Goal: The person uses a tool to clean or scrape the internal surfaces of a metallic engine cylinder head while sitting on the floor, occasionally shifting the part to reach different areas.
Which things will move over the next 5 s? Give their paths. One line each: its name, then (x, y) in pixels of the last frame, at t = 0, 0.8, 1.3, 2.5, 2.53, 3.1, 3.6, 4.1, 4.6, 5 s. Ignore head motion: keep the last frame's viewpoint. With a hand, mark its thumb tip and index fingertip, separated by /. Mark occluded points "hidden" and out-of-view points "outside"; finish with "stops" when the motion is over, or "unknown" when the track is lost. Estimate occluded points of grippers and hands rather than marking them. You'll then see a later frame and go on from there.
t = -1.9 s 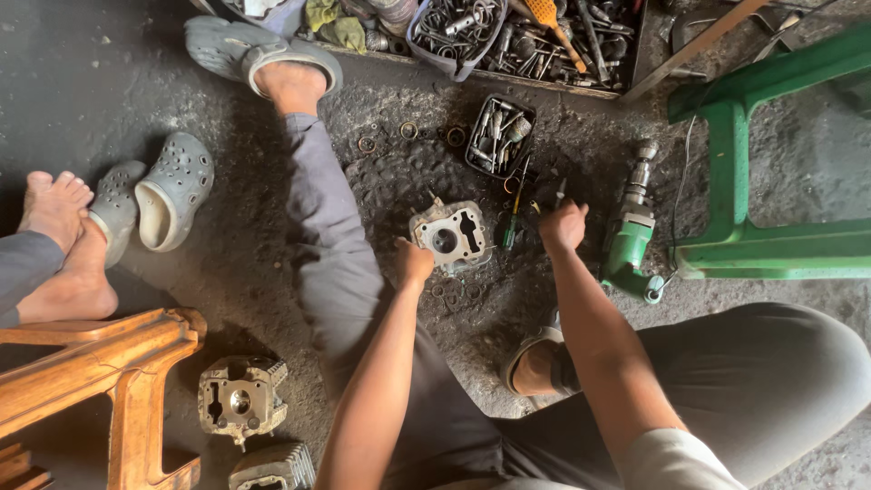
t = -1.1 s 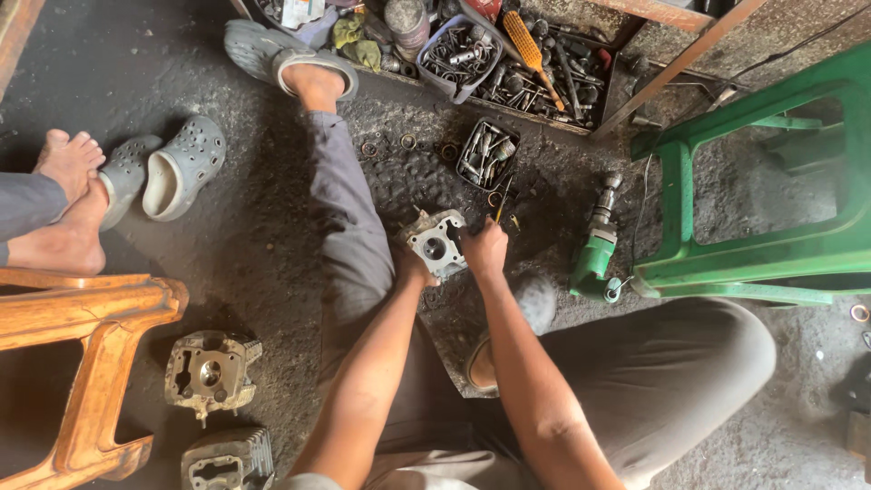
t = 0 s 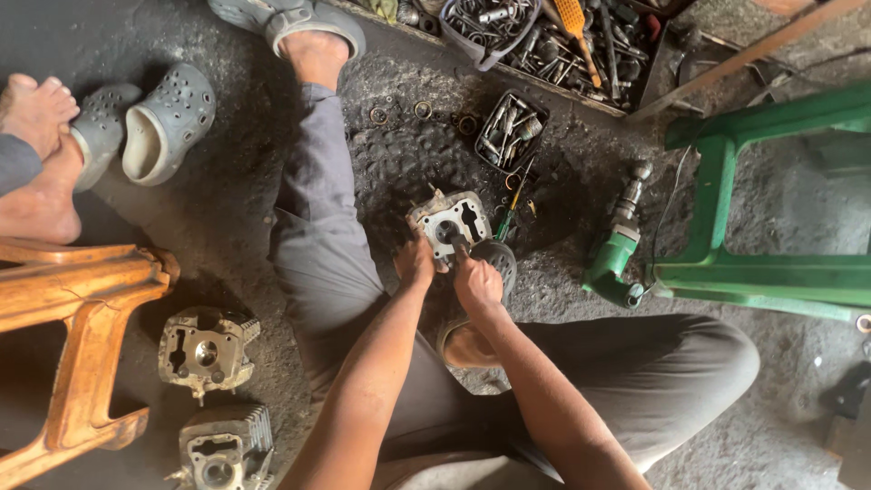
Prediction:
left hand: (439, 265)/(403, 217) (422, 245)/(409, 213) (426, 251)/(408, 217) (439, 266)/(406, 220) (436, 261)/(407, 220) (424, 252)/(407, 216) (433, 255)/(407, 214) (429, 256)/(409, 216) (436, 259)/(417, 223) (428, 247)/(414, 218)
right hand: (464, 261)/(460, 253) (468, 256)/(460, 240) (465, 254)/(459, 241) (453, 268)/(449, 258) (452, 268)/(449, 258) (452, 262)/(448, 254) (452, 260)/(449, 250) (448, 257)/(446, 249) (443, 255)/(443, 244) (445, 253)/(443, 242)

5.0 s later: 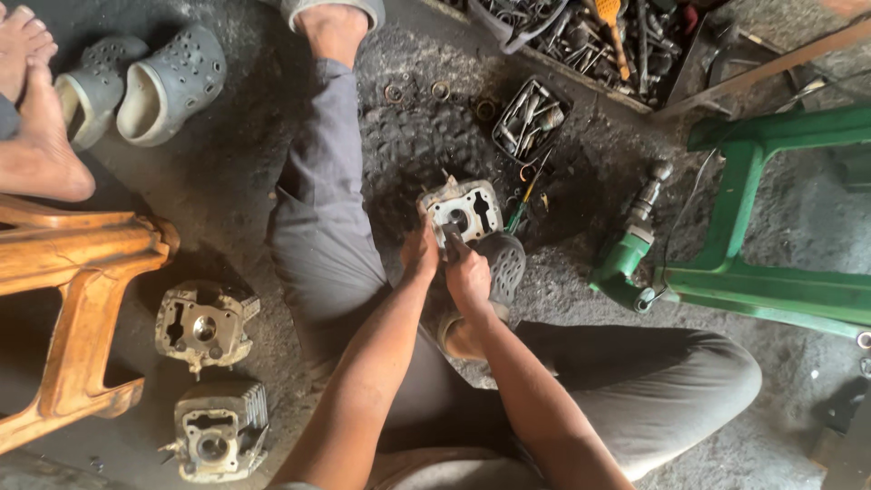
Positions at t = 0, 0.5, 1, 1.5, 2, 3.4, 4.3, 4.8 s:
right hand: (448, 236)/(446, 224) (443, 235)/(445, 220) (450, 258)/(449, 252) (440, 256)/(437, 244) (445, 256)/(440, 243) (440, 246)/(445, 242) (443, 248)/(444, 242) (441, 244)/(440, 234)

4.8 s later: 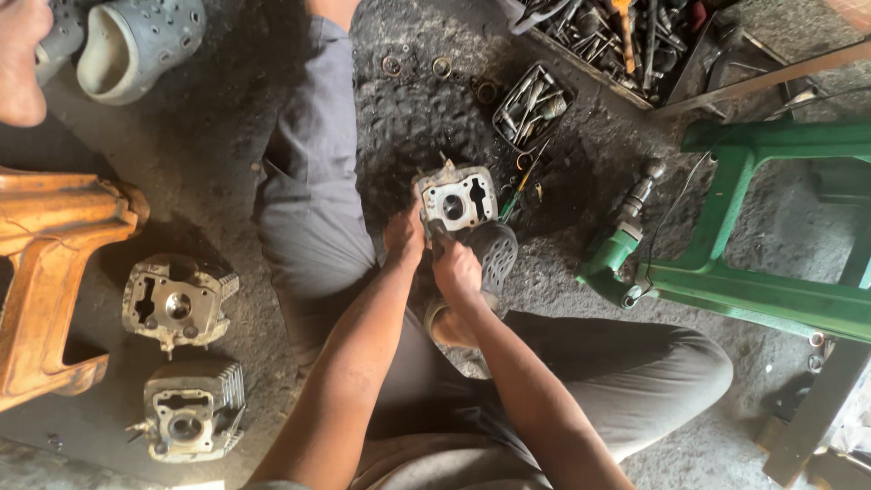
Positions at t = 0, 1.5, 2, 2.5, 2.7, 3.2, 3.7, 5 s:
flat metal scraper: (440, 234) (438, 215) (436, 207) (436, 208) (439, 225) (436, 201) (437, 219) (441, 206)
left hand: (416, 212)/(416, 179) (419, 212)/(417, 183) (420, 219)/(412, 184) (424, 215)/(415, 189) (424, 207)/(415, 189) (423, 213)/(413, 184) (420, 191)/(419, 195) (426, 201)/(417, 184)
right hand: (436, 236)/(436, 226) (431, 222)/(432, 210) stops

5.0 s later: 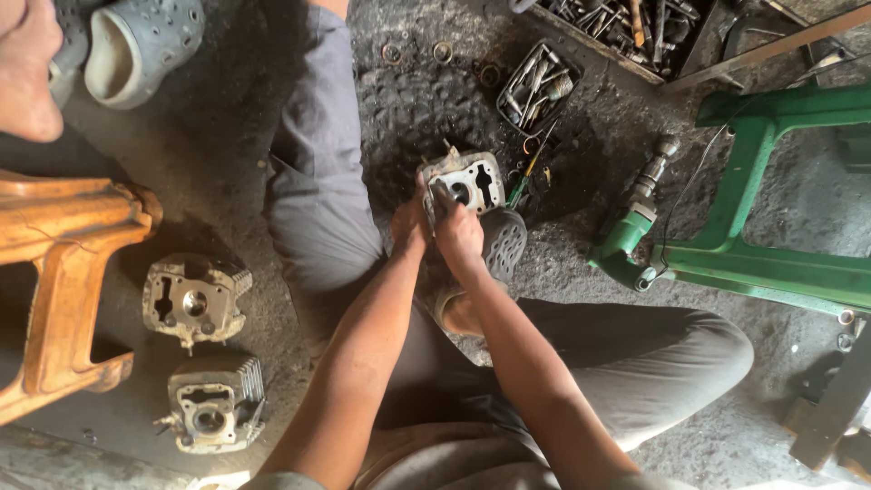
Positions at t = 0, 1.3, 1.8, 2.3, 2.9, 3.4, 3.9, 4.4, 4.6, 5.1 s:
flat metal scraper: (442, 196) (447, 207) (473, 203) (477, 195) (474, 178) (478, 175) (460, 179) (446, 181) (481, 185) (454, 240)
left hand: (428, 192)/(418, 174) (417, 202)/(413, 168) (428, 217)/(409, 175) (432, 228)/(409, 176) (437, 229)/(410, 174) (427, 211)/(413, 176) (433, 231)/(411, 175) (436, 230)/(425, 181) (431, 229)/(421, 193) (421, 225)/(404, 175)
right hand: (434, 208)/(436, 197) (443, 215)/(440, 201) (469, 214)/(475, 211) (469, 199)/(472, 192) (476, 191)/(481, 181) (472, 188)/(470, 184) (461, 191)/(462, 179) (450, 191)/(456, 180) (479, 196)/(494, 189) (451, 241)/(458, 235)

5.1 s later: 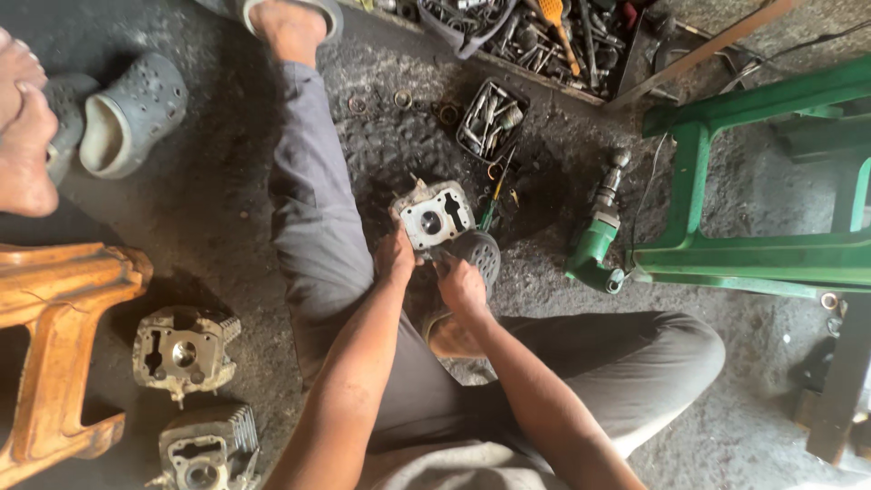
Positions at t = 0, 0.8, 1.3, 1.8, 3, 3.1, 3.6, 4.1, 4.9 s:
flat metal scraper: (441, 259) (452, 235) (479, 223) (508, 219) (446, 230) (449, 226) (441, 228) stops
left hand: (409, 250)/(387, 205) (404, 238)/(397, 210) (406, 213)/(393, 227) (431, 206)/(419, 207) (435, 190)/(421, 192) (438, 190)/(422, 190) (445, 194)/(422, 200) stops
right hand: (437, 260)/(444, 254) (444, 243)/(448, 232) (476, 229)/(481, 211) (496, 219)/(492, 220) (435, 226)/(443, 224) (433, 226)/(442, 228) (430, 227)/(442, 234) (430, 224)/(440, 231) (430, 225)/(445, 239)

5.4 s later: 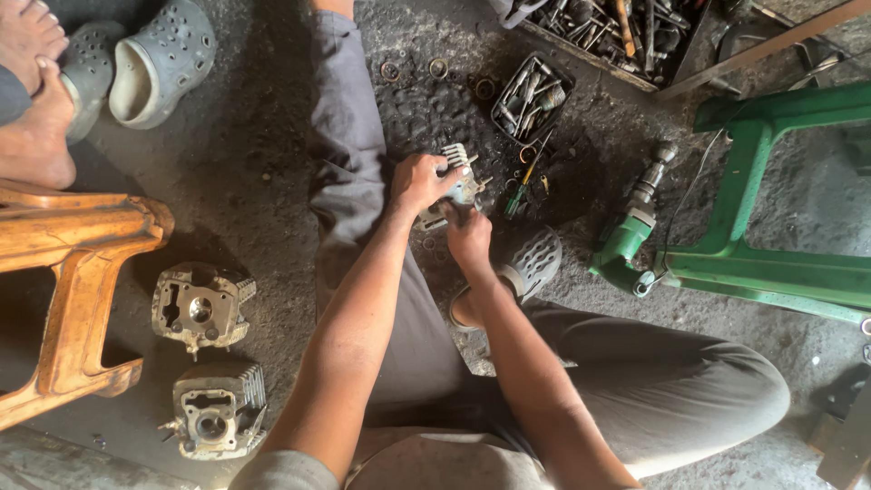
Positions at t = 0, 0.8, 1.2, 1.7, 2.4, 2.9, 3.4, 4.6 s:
flat metal scraper: (455, 210) (457, 211) (455, 211) (454, 210) (444, 212) (481, 210) (460, 212) (441, 211)
right hand: (447, 205)/(454, 211) (446, 208)/(454, 215) (444, 207)/(448, 207) (441, 206)/(449, 214) (440, 211)/(439, 212) (468, 203)/(471, 206) (451, 209)/(465, 224) (438, 212)/(441, 217)

